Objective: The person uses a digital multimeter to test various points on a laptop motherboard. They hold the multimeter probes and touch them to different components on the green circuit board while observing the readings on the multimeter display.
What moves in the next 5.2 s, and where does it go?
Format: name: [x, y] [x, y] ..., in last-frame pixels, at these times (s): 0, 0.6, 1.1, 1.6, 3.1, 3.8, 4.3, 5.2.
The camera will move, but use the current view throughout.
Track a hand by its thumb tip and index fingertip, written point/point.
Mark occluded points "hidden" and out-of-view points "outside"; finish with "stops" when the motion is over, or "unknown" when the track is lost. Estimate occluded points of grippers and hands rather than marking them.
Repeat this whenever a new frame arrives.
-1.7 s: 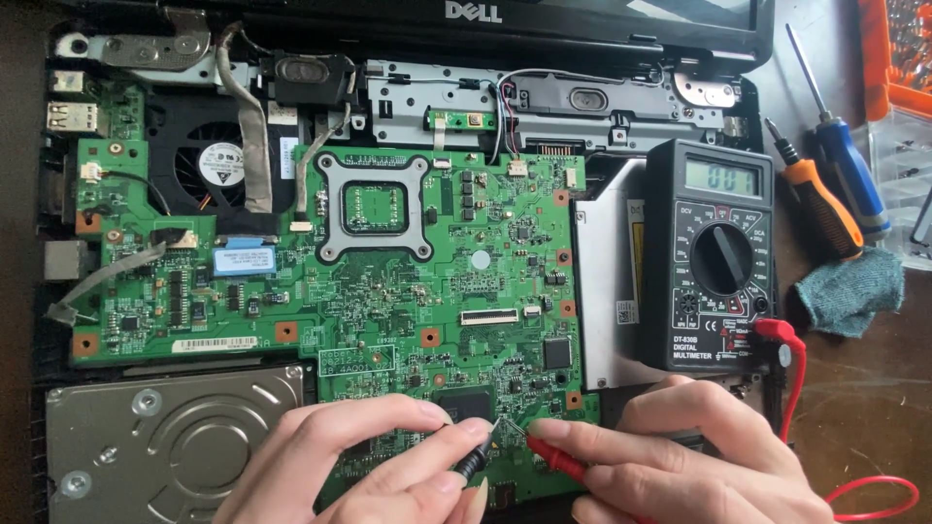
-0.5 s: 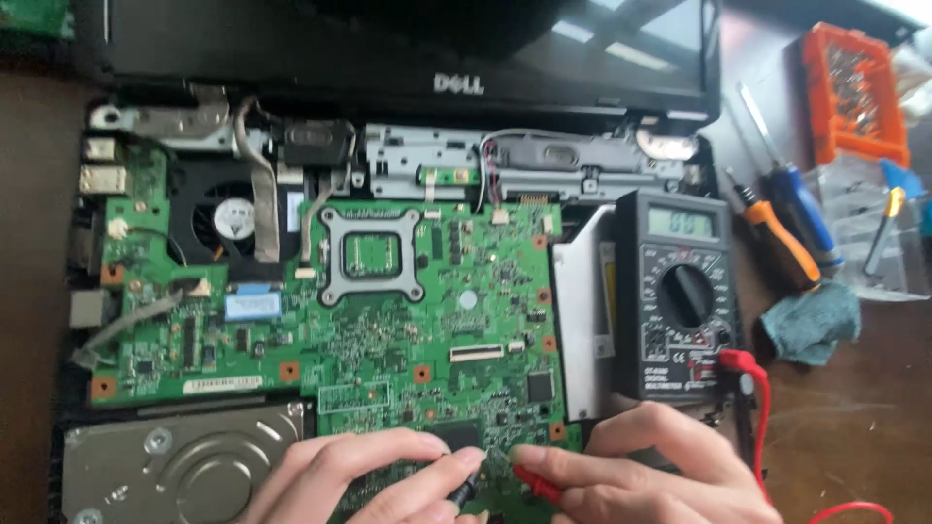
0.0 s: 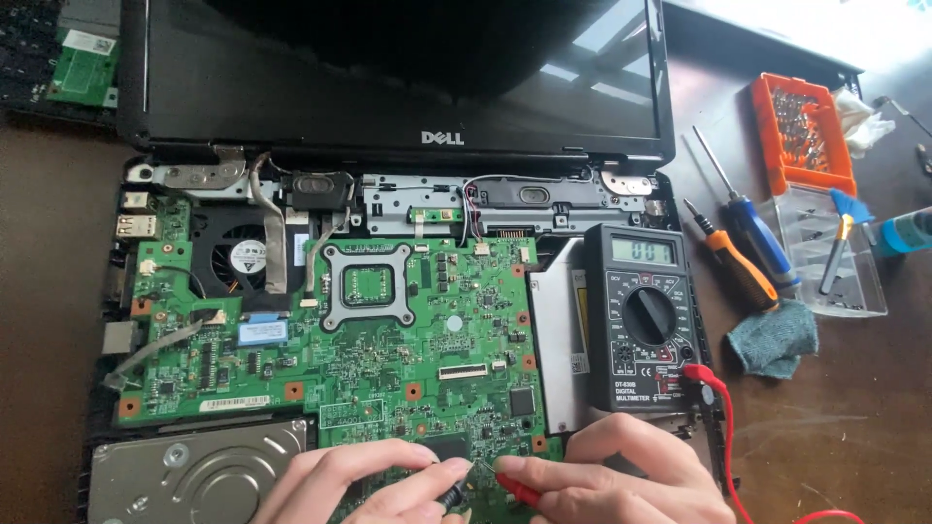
black multimeter probe: [449, 498] outside outside outside [284, 302] [274, 324] [276, 322] [277, 336]
red multimeter probe: [524, 493] [535, 500] [554, 523] outside [445, 401] stops
left hand: [444, 499]/[469, 454] [455, 504]/[462, 462] [443, 499]/[458, 468] [454, 493]/[469, 489] [343, 338]/[369, 311] [335, 351]/[355, 322] [340, 349]/[361, 319] [347, 351]/[373, 330]
right hand: [539, 517]/[538, 499] outside/[548, 493] outside/[560, 513] outside [445, 460]/[445, 420] [444, 446]/[446, 421] [443, 452]/[443, 427] [443, 454]/[443, 425]

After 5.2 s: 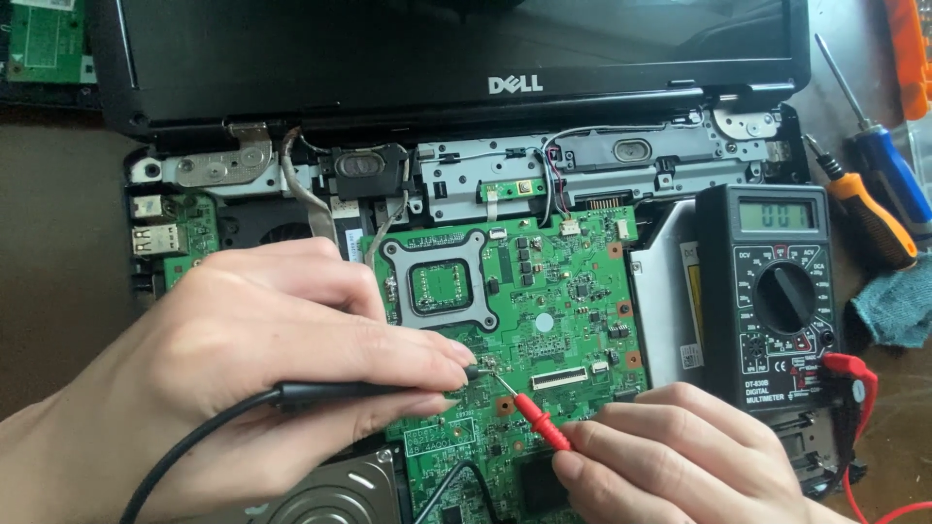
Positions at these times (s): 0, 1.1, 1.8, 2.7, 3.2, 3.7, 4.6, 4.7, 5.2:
black multimeter probe: [357, 390] [397, 417] [347, 371] [353, 363] [343, 369] [338, 365] [341, 359] stops
red multimeter probe: [546, 426] [544, 424] [555, 401] [515, 404] [507, 404] [503, 400] [510, 414] [508, 413] [502, 403]
left hand: [443, 399]/[473, 370] [464, 405]/[469, 379] [417, 429]/[414, 416] [382, 425]/[379, 423] [418, 400]/[413, 403] [428, 366]/[424, 377] [415, 363]/[392, 389] stops
right hand: [552, 488]/[551, 457] [552, 465]/[551, 441] [561, 455]/[553, 429] [547, 446]/[522, 416] [527, 420]/[521, 395] [546, 433]/[502, 400] [546, 453]/[517, 411] [544, 451]/[515, 413] [547, 455]/[510, 406]

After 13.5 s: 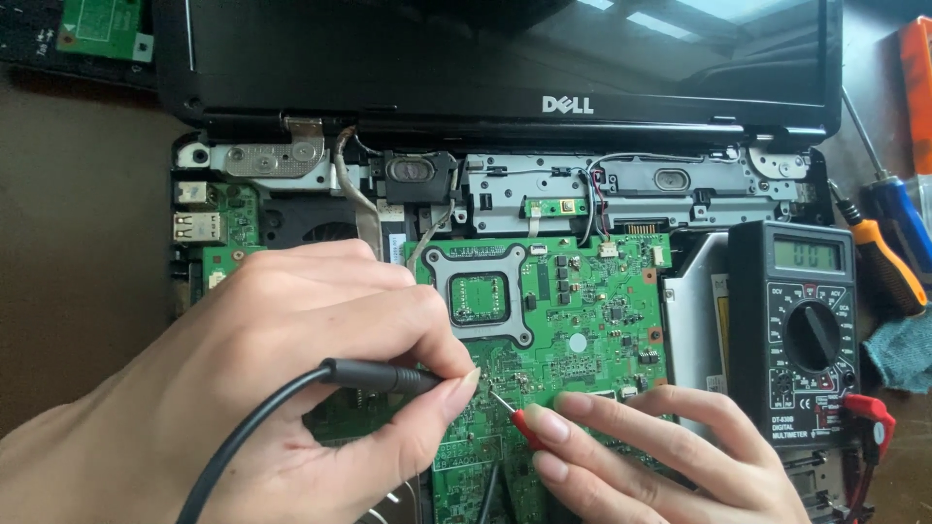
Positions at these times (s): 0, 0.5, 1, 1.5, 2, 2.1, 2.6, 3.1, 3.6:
black multimeter probe: hidden hidden [400, 395] [383, 368] [387, 366] [387, 366] [385, 357] stops
red multimeter probe: [526, 428] [525, 426] [525, 425] [524, 424] [528, 414] [527, 414] [516, 408] stops
right hand: [580, 484]/[543, 442] [582, 482]/[539, 443] [573, 488]/[533, 445] [576, 477]/[542, 437] [584, 484]/[547, 433] [581, 483]/[546, 435] [562, 477]/[537, 431] [552, 481]/[533, 432] [565, 489]/[535, 436]

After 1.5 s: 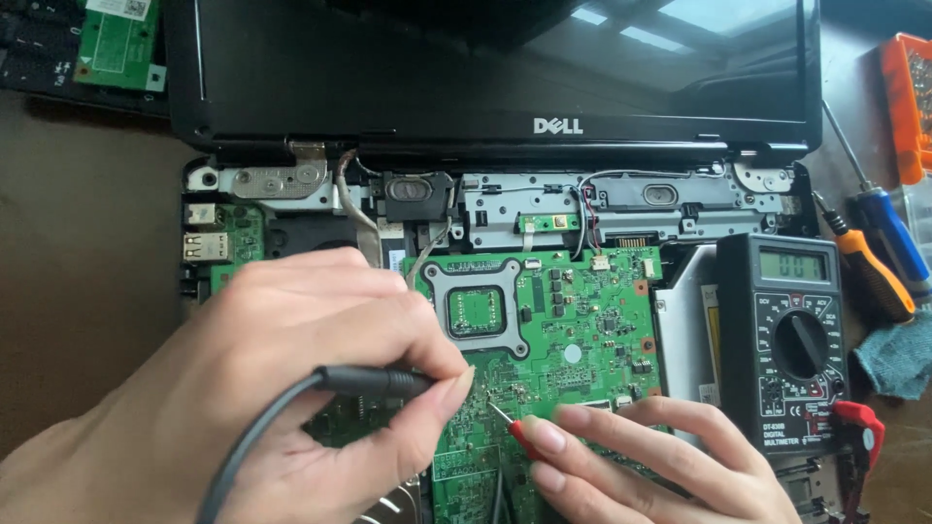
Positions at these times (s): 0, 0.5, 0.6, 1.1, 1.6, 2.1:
red multimeter probe: [521, 435] [525, 425] [524, 426] [514, 420] stops
left hand: [466, 386]/[432, 405] [463, 381]/[429, 398] [484, 390]/[451, 408] [481, 397]/[453, 419] [468, 374]/[443, 403] [467, 380]/[437, 410]
right hand: [573, 487]/[539, 448] [581, 494]/[544, 444] [577, 493]/[543, 446] [560, 487]/[534, 442] [549, 492]/[530, 443] [562, 499]/[532, 447]

